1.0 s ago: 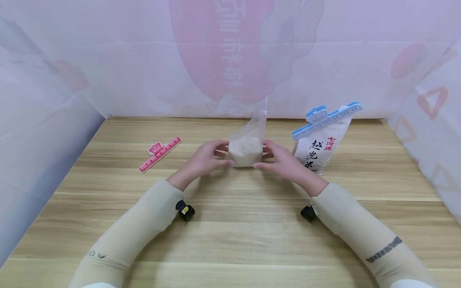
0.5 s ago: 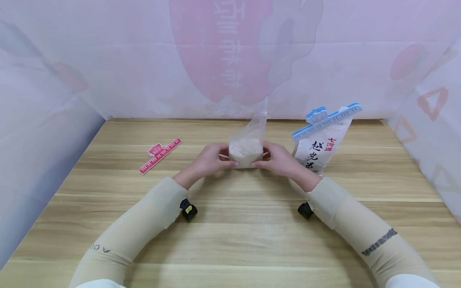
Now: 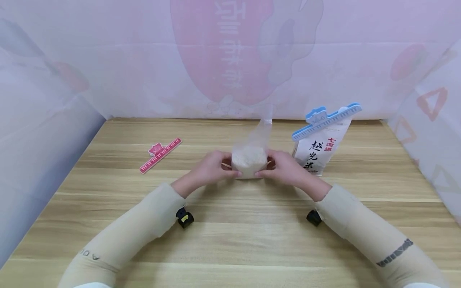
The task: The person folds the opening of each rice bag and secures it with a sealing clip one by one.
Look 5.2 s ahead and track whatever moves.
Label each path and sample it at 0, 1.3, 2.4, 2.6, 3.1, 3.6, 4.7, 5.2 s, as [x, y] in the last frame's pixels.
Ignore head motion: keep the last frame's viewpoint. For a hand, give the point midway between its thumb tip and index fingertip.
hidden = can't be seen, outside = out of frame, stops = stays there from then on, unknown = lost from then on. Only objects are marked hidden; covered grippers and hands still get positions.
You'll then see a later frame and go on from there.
clear plastic bag of rice: [250, 157] [258, 183] [261, 196] stops
left hand: [235, 170] [242, 198] [242, 204] [241, 199] [250, 181] [258, 183] [255, 178] [255, 178]
right hand: [250, 167] [259, 196] [262, 208] [262, 201] [267, 180] [263, 182] [263, 174] [261, 175]

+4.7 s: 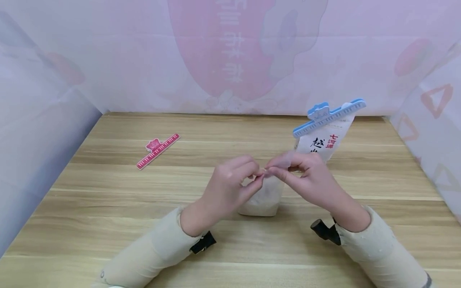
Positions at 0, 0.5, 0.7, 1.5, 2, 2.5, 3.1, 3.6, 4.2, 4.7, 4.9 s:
left hand: [255, 176] [254, 176] [253, 176] [243, 181] [240, 180] [238, 180] [253, 171] [259, 171] [258, 172] stops
right hand: [262, 172] [260, 172] [261, 171] [264, 165] [266, 163] [265, 164] [266, 163] [267, 163] [270, 159] [263, 171] [264, 171]

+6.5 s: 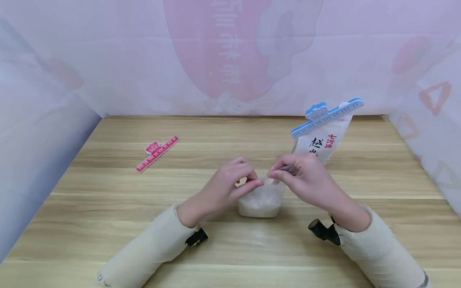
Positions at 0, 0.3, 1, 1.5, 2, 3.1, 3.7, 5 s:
left hand: [253, 186] [249, 187] [242, 190] [241, 190] [240, 192] [156, 142] [150, 144] [153, 147]

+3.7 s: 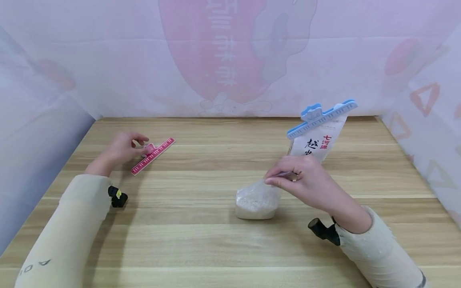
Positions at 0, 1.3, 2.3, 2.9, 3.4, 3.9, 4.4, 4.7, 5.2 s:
red and white sealing clip: [152, 155] [153, 156] [171, 160] [186, 167] [198, 183] [212, 195] [217, 199] [219, 202] [222, 202]
left hand: [145, 146] [149, 149] [166, 155] [180, 165] [192, 181] [205, 193] [210, 198] [212, 200] [217, 199]

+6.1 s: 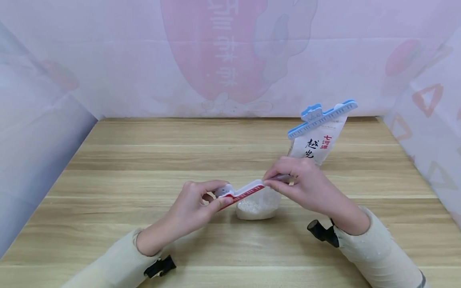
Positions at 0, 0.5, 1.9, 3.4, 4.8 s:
red and white sealing clip: [232, 197] [233, 196] [247, 191] [266, 181] [268, 183]
left hand: [227, 196] [226, 196] [241, 190] [257, 183] [242, 190]
right hand: [259, 184] [274, 179] [278, 184] [272, 185] [269, 198]

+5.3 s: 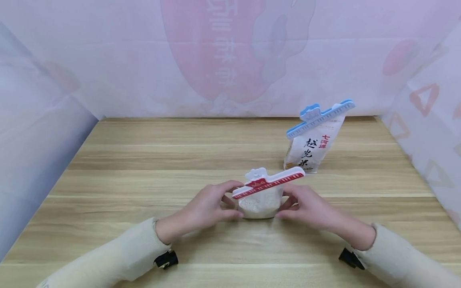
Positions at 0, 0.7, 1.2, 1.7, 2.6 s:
clear plastic bag of rice: [259, 202] [253, 195] [247, 186] [240, 176] [231, 159]
red and white sealing clip: [267, 182] [259, 174] [252, 165] [245, 155] [233, 137]
left hand: [239, 200] [234, 197] [229, 189] [222, 177] [213, 161]
right hand: [268, 208] [257, 201] [249, 191] [244, 180] [234, 161]

